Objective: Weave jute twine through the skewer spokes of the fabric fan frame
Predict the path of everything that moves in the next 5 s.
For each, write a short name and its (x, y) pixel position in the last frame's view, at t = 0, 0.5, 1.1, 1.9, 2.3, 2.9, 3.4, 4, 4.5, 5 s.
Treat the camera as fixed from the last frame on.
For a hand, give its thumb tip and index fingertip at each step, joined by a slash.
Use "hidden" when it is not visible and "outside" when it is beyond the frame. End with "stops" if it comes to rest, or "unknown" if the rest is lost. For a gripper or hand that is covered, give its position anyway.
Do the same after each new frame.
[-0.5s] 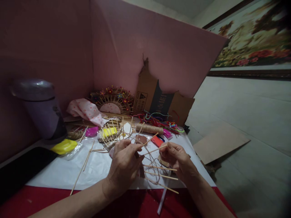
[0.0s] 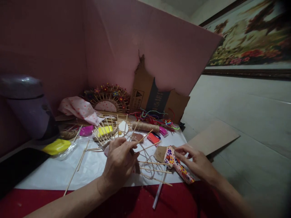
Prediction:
fabric fan frame with skewer spokes: (134, 157) (133, 157) (133, 156) (133, 156) (131, 156) (127, 156) stops
floral-patterned hot glue gun: (173, 160) (171, 158) (175, 156) (167, 158) (159, 159) (154, 155) stops
right hand: (176, 154)/(175, 154) (176, 163)/(176, 158) (176, 164)/(175, 158) unknown

